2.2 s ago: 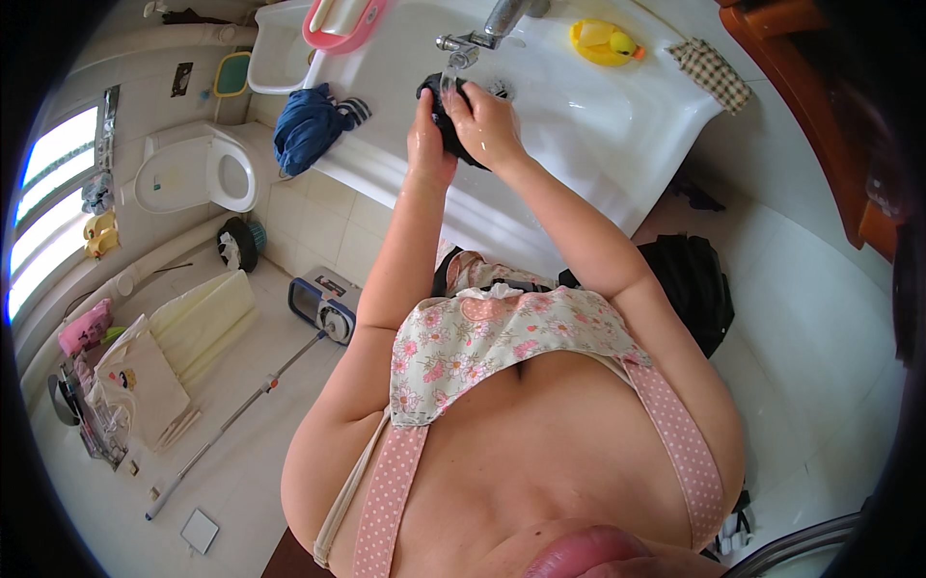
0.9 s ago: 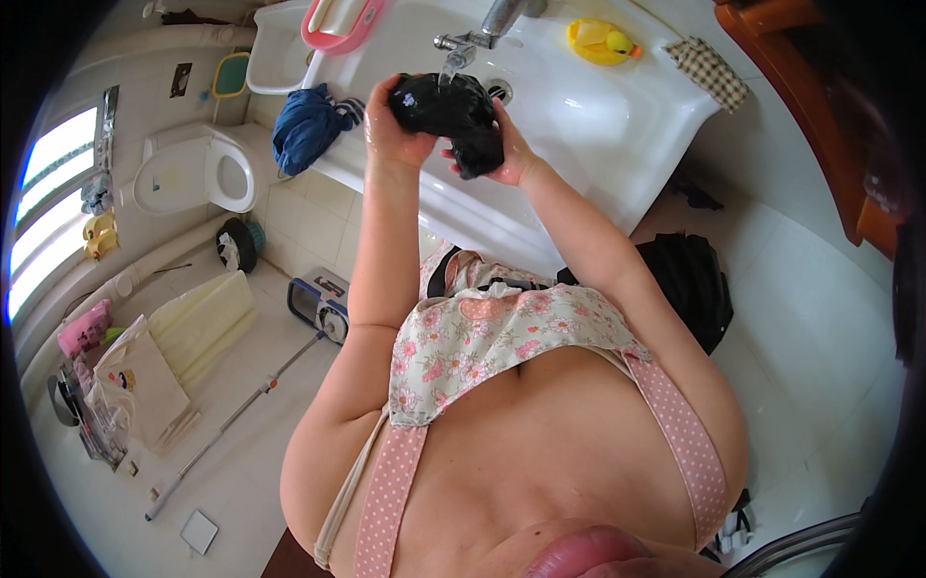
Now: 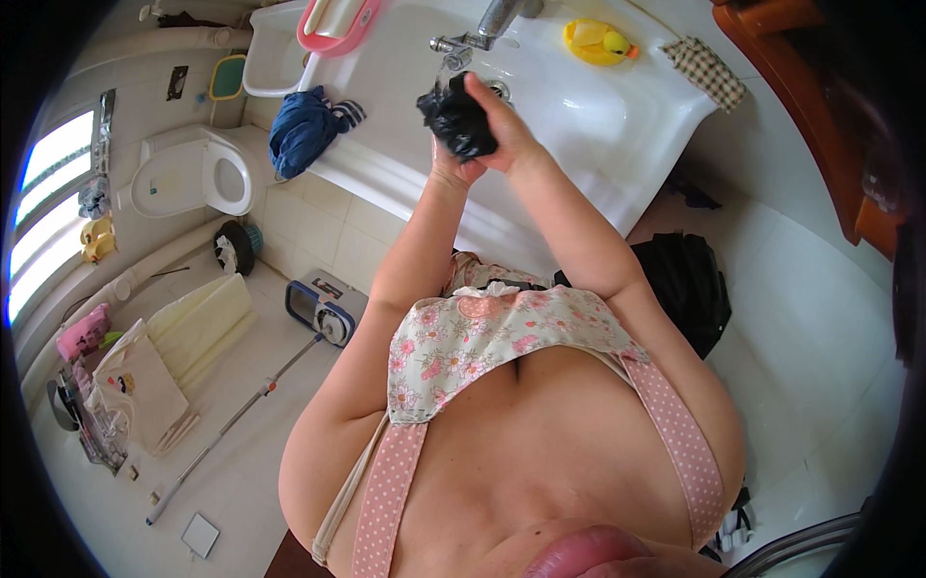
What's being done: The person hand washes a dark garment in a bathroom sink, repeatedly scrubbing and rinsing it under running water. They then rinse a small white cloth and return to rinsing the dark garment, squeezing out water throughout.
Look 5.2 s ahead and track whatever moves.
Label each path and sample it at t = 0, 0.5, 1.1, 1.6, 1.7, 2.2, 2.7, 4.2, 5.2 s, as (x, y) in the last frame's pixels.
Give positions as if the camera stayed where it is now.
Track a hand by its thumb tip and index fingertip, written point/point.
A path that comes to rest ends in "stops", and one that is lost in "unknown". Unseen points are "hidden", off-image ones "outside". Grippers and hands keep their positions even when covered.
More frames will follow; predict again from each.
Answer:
small black garment: (459, 117) (430, 123) (453, 112) (435, 106) (435, 107) (451, 124) (442, 113) (466, 105) (450, 128)
left hand: (432, 104)/(466, 93) (411, 91)/(434, 78) (437, 80)/(439, 87) (388, 78)/(410, 89) (391, 80)/(404, 91) (404, 91)/(404, 113) (414, 94)/(449, 97) (437, 96)/(468, 88) (445, 111)/(470, 105)
right hand: (466, 83)/(449, 89) (418, 143)/(432, 112) (474, 68)/(464, 84) (428, 109)/(449, 81) (427, 95)/(447, 84) (460, 76)/(450, 89) (436, 116)/(445, 96) (448, 113)/(472, 89) (446, 128)/(439, 110)

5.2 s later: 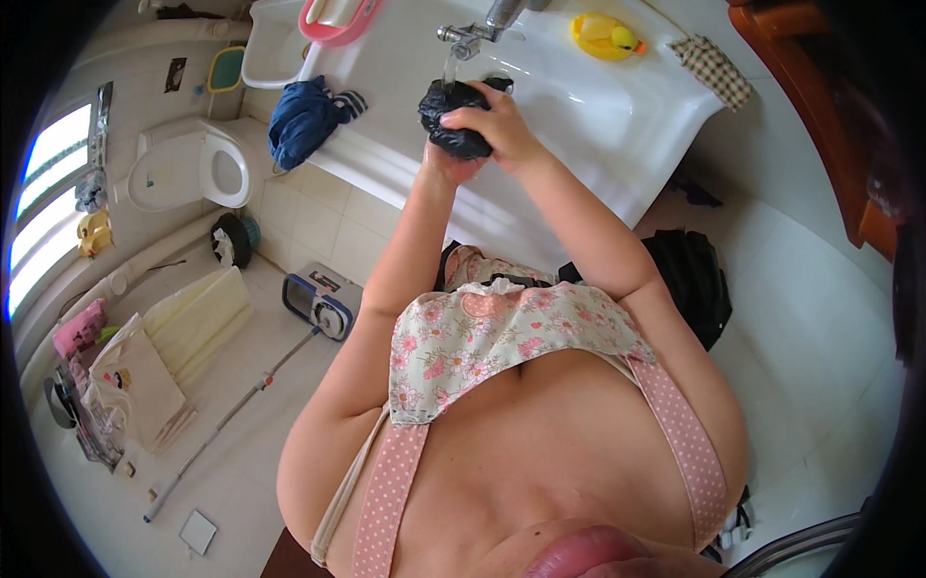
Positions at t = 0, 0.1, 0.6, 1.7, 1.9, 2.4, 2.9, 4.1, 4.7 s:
small black garment: (456, 118) (477, 121) (500, 109) (466, 115) (440, 100) (457, 110) (447, 115) (446, 101) (483, 96)
left hand: (451, 101)/(477, 96) (454, 101)/(480, 95) (453, 80)/(457, 79) (424, 69)/(440, 73) (396, 71)/(420, 77) (403, 69)/(420, 74) (433, 86)/(462, 83) (412, 82)/(443, 82) (427, 82)/(467, 72)
right hand: (453, 118)/(446, 99) (491, 104)/(464, 94) (548, 96)/(545, 83) (471, 65)/(463, 88) (448, 87)/(457, 89) (475, 60)/(467, 75) (426, 115)/(433, 91) (425, 120)/(434, 82) (509, 60)/(488, 60)

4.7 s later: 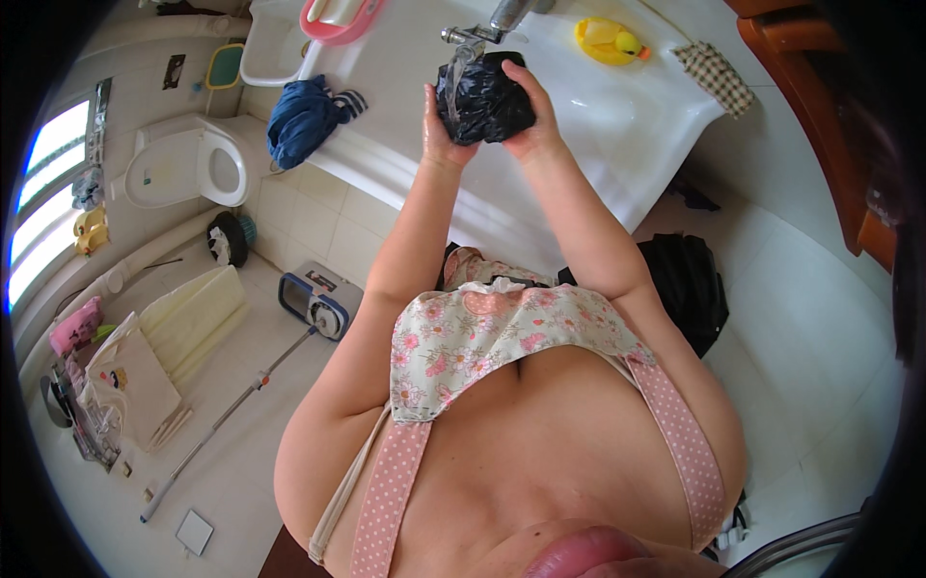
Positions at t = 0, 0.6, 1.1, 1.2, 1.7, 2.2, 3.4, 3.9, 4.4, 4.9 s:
small black garment: (483, 98) (447, 86) (467, 110) (451, 104) (436, 98) (479, 110) (472, 103) (444, 89) (467, 106) (489, 105)
left hand: (427, 84)/(467, 74) (421, 63)/(442, 63) (441, 79)/(446, 83) (416, 69)/(430, 69) (412, 69)/(430, 67) (426, 94)/(411, 87) (461, 88)/(478, 77) (433, 99)/(466, 94) (431, 90)/(463, 80) (468, 79)/(442, 80)
right hand: (511, 63)/(490, 62) (451, 85)/(479, 60) (468, 64)/(450, 74) (472, 66)/(464, 67) (460, 67)/(458, 71) (534, 76)/(518, 76) (514, 88)/(481, 98) (412, 110)/(433, 75) (462, 90)/(459, 80) (531, 94)/(514, 91)

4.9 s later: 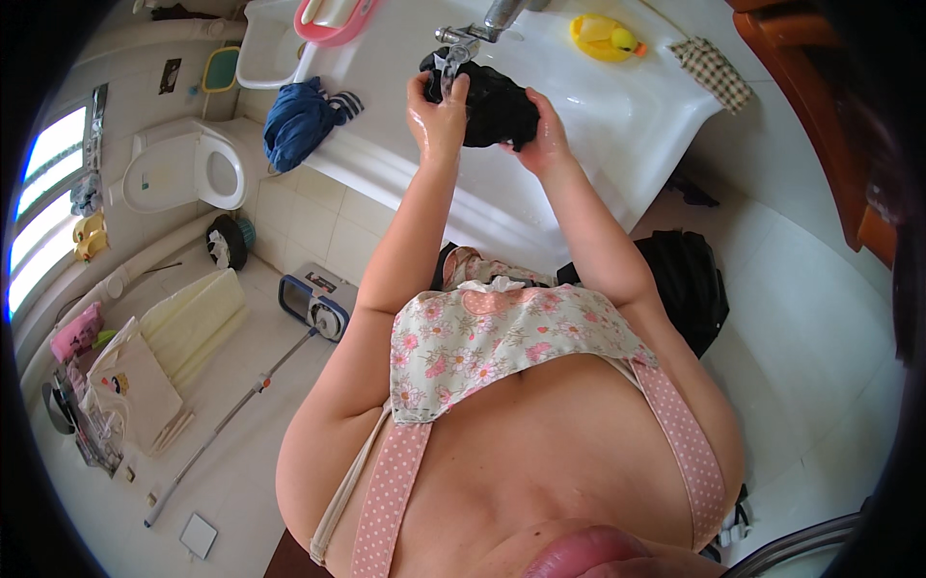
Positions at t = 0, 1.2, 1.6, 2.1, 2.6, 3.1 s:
small black garment: (485, 104) (460, 113) (437, 78) (434, 97) (408, 88) (453, 108)
left hand: (464, 78)/(437, 80) (416, 72)/(449, 74) (412, 69)/(444, 65) (426, 66)/(425, 72) (392, 64)/(404, 72) (416, 70)/(420, 76)
right hand: (527, 92)/(509, 90) (483, 99)/(475, 84) (432, 99)/(454, 63) (459, 63)/(454, 75) (422, 90)/(432, 80) (474, 63)/(453, 76)

